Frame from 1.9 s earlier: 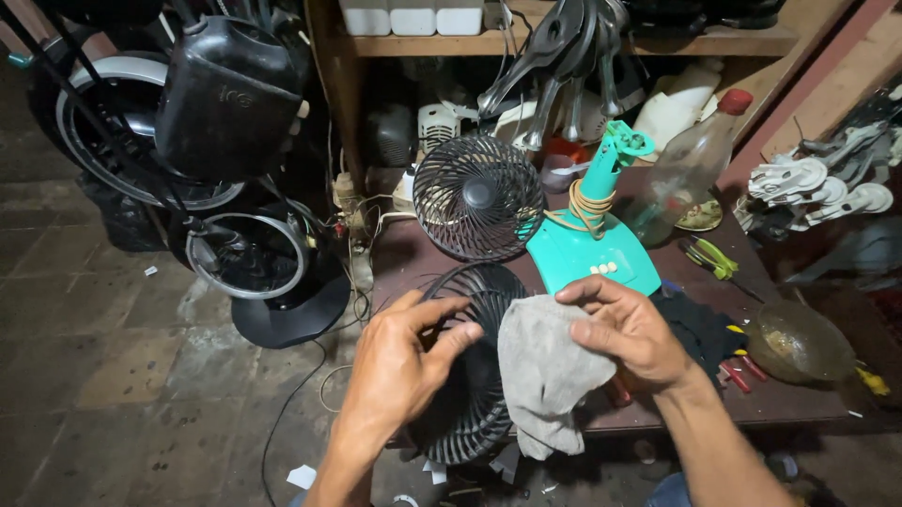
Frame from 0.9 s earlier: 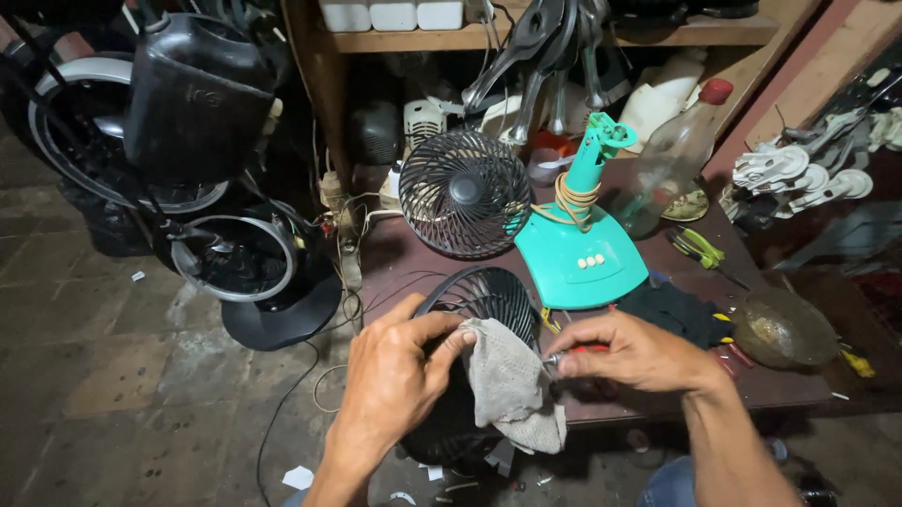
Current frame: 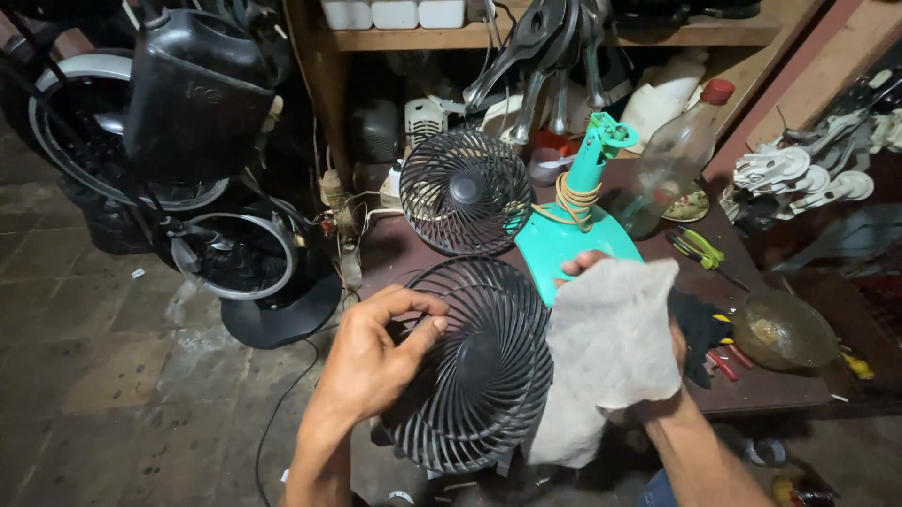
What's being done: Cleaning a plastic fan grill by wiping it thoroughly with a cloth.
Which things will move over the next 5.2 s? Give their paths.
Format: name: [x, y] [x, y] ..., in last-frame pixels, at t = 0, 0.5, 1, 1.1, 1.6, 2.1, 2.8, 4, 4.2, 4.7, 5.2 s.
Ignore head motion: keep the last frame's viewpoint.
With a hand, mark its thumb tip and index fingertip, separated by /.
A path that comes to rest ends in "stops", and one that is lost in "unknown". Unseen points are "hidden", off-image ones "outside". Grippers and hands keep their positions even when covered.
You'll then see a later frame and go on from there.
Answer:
black plastic fan grill: [472, 363] [460, 363] [459, 365] [462, 364] [454, 359] [452, 356] [454, 360] [447, 357] [446, 356] [449, 347] [464, 325]
light grey cloth: [606, 349] [563, 369] [551, 381] [550, 385] [553, 365] [539, 373] [531, 377] [527, 356] [523, 358] [519, 351] [532, 342]
left hand: [442, 319]/[445, 315] [447, 326]/[447, 308] [456, 334]/[457, 313] [454, 344]/[462, 321] [436, 324]/[437, 312] [433, 322]/[430, 311] [438, 329]/[444, 313] [428, 319]/[425, 309] [431, 319]/[421, 312] [443, 317]/[421, 257] [453, 302]/[422, 271]
right hand: [633, 326]/[600, 287] [547, 309]/[547, 296] [519, 315]/[529, 304] [535, 313]/[536, 310] [543, 310]/[542, 290] [500, 307]/[498, 288] [497, 284]/[493, 283] [506, 293]/[512, 291] [494, 294]/[504, 295] [495, 287]/[493, 281] [520, 275]/[530, 276]

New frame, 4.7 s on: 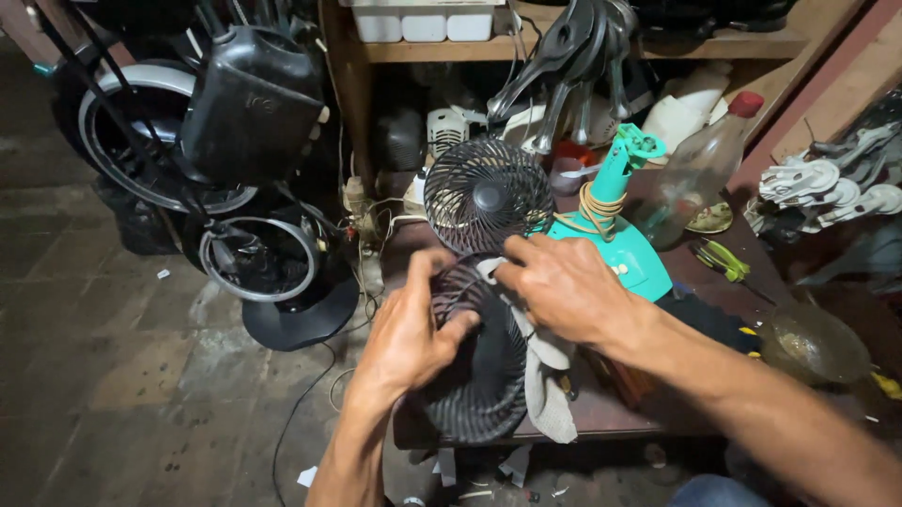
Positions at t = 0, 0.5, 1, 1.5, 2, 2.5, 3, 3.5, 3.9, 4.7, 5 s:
black plastic fan grill: [476, 352] [490, 331] [485, 343] [487, 343] [478, 344] [482, 344] [476, 344] [489, 343] stops
light grey cloth: [544, 359] [557, 350] [561, 351] [553, 350] [548, 349] [549, 353] [546, 346] [551, 356] stops
right hand: [521, 294]/[519, 288] [545, 283]/[555, 285] [548, 292]/[555, 288] [539, 276]/[537, 269] [535, 278]/[534, 275] [543, 291]/[539, 288] [530, 275]/[537, 276] [548, 286]/[539, 288] [542, 276]/[537, 279] [555, 299]/[548, 282] [544, 290]/[544, 285]

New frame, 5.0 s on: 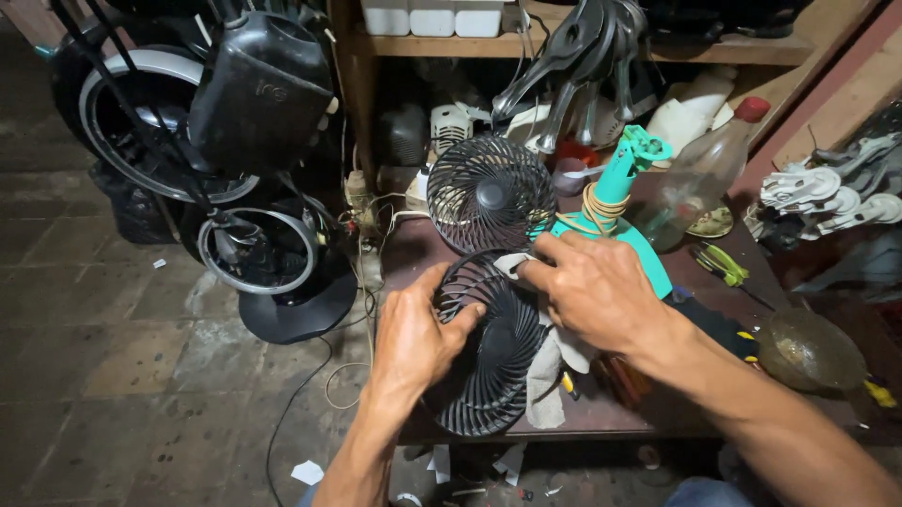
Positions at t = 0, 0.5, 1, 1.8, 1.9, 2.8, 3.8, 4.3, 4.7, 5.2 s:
left hand: [483, 311]/[456, 268] [483, 312]/[459, 269] [489, 314]/[463, 270] [487, 314]/[459, 272] [483, 313]/[455, 271] [490, 309]/[465, 267] [474, 313]/[458, 285] stops
right hand: [546, 289]/[545, 284] [536, 275]/[534, 280] [566, 295]/[568, 288] [565, 289]/[555, 274] [559, 292]/[550, 281] [545, 283]/[540, 288] [552, 300]/[554, 293] [552, 274]/[551, 276] [550, 276]/[551, 279] [561, 293]/[565, 290]

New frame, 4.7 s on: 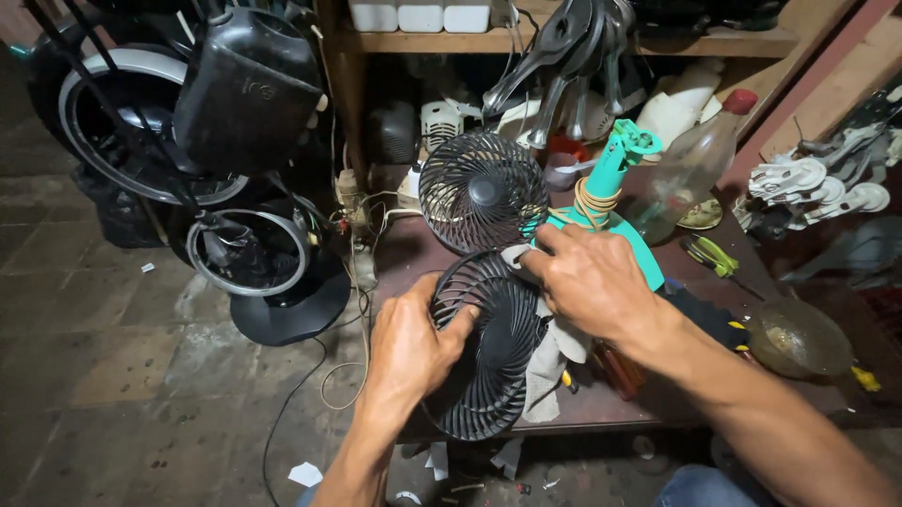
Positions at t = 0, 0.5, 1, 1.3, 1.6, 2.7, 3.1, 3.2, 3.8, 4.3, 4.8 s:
right hand: [544, 271]/[544, 275] [555, 288]/[559, 285] [534, 267]/[529, 273] [543, 282]/[537, 287] [570, 296]/[567, 289] [554, 300]/[548, 287] [537, 279]/[537, 279] [549, 281]/[551, 280] [535, 284]/[524, 284] [568, 290]/[571, 290] [543, 288]/[558, 291]

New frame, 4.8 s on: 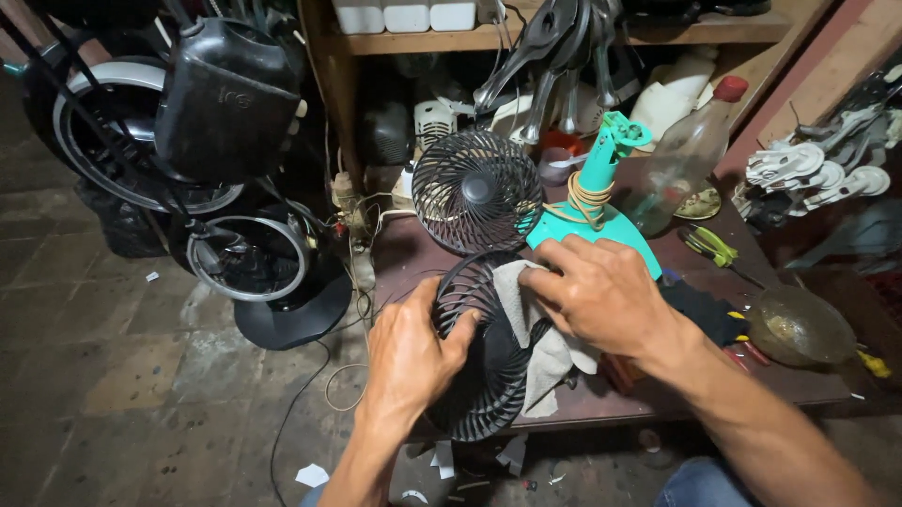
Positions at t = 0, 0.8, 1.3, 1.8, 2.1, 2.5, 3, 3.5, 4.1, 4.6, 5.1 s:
black plastic fan grill: [485, 345] [481, 345] [480, 344] [479, 345] [478, 345] [478, 344] [482, 346] [481, 348] [479, 347] [467, 325] [465, 336]
light grey cloth: [547, 345] [545, 341] [538, 350] [539, 345] [533, 345] [533, 350] [545, 344] [532, 356] [593, 333] [579, 341] [562, 345]
small red-handled screwdriver: hidden hidden hidden hidden hidden hidden hidden hidden [649, 322] [614, 313] [579, 303]
left hand: [473, 315]/[442, 284] [465, 311]/[438, 283] [466, 310]/[441, 283] [470, 312]/[445, 284] [471, 312]/[444, 284] [470, 313]/[442, 284] [473, 315]/[441, 284] [475, 318]/[445, 285] [457, 310]/[434, 285] [440, 298]/[426, 279] [428, 281]/[425, 280]
right hand: [532, 284]/[548, 287] [540, 275]/[535, 272] [533, 286]/[521, 281] [535, 290]/[538, 292] [515, 273]/[510, 275] [523, 284]/[515, 288] [550, 296]/[548, 289] [514, 285]/[511, 291] [648, 284]/[618, 292] [605, 299]/[602, 289] [549, 288]/[545, 283]

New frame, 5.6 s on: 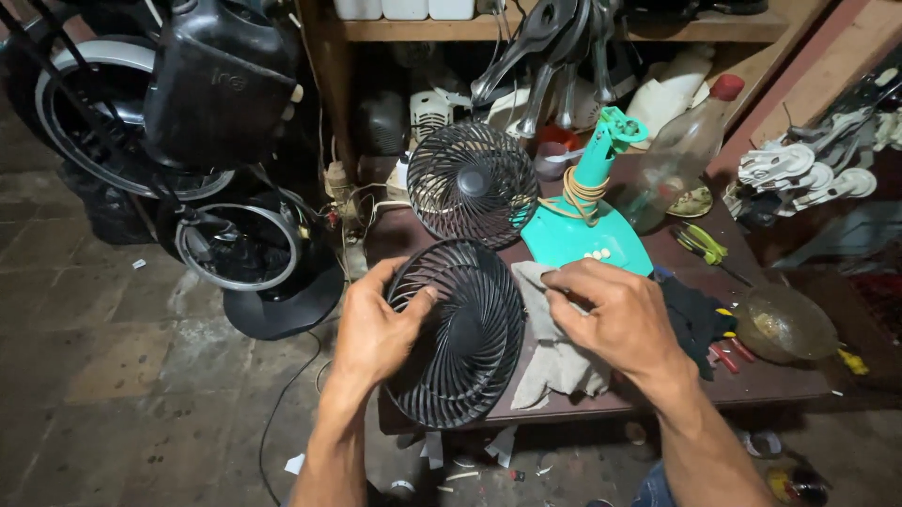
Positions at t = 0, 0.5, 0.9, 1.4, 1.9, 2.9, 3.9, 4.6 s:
light grey cloth: [555, 342] [544, 341] [535, 341] [527, 338] [527, 340] [525, 344] [533, 341] [528, 346]
left hand: [436, 297]/[427, 269] [444, 300]/[432, 268] [449, 298]/[436, 265] [449, 299]/[432, 265] [446, 300]/[434, 264] [454, 302]/[439, 265] stops
right hand: [548, 291]/[546, 288] [512, 280]/[509, 274] [498, 276]/[516, 275] [509, 279]/[522, 282] [508, 269]/[521, 274] [503, 280]/[523, 279] [517, 279]/[529, 280] [500, 279]/[515, 275]

